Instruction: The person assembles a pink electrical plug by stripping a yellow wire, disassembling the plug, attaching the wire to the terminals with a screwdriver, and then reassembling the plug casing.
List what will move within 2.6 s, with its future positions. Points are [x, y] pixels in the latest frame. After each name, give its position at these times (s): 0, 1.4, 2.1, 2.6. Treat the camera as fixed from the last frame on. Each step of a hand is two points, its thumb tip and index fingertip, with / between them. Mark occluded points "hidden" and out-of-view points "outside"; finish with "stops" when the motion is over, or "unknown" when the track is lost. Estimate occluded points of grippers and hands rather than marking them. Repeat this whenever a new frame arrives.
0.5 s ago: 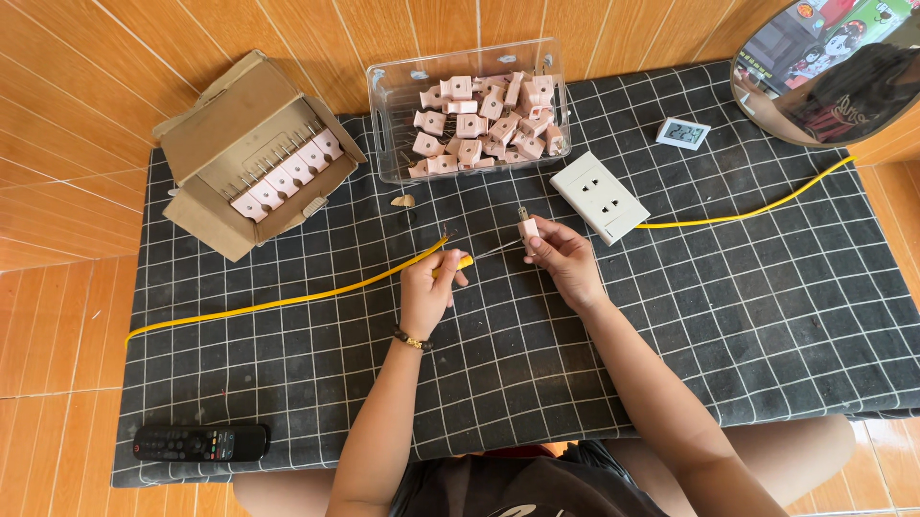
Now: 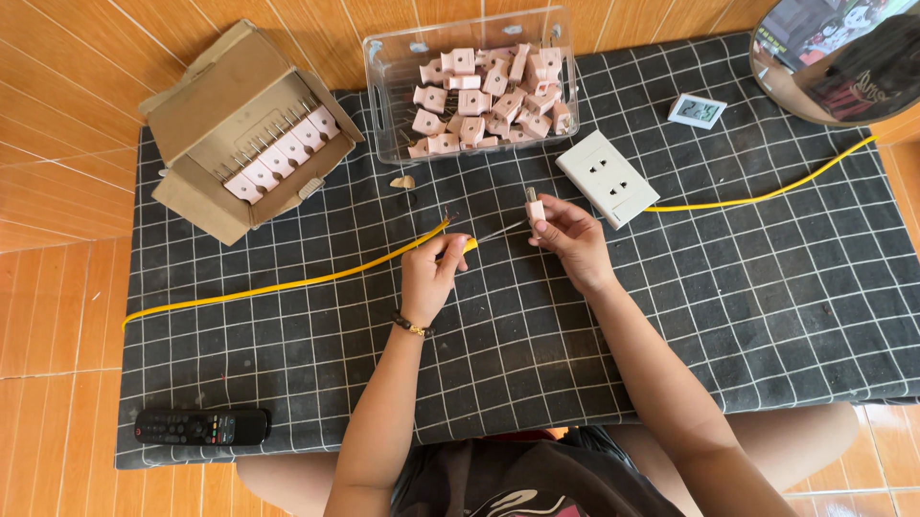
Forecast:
pink plug body with prongs: [535, 211] [510, 218] stops
pink plug cover: hidden [551, 211] [560, 206] [565, 199]
white power socket: [607, 180] [607, 180] [617, 164] [619, 164]
right hand: [534, 222]/[540, 194] [559, 205]/[552, 198] [568, 201]/[573, 195] [506, 249]/[507, 223]

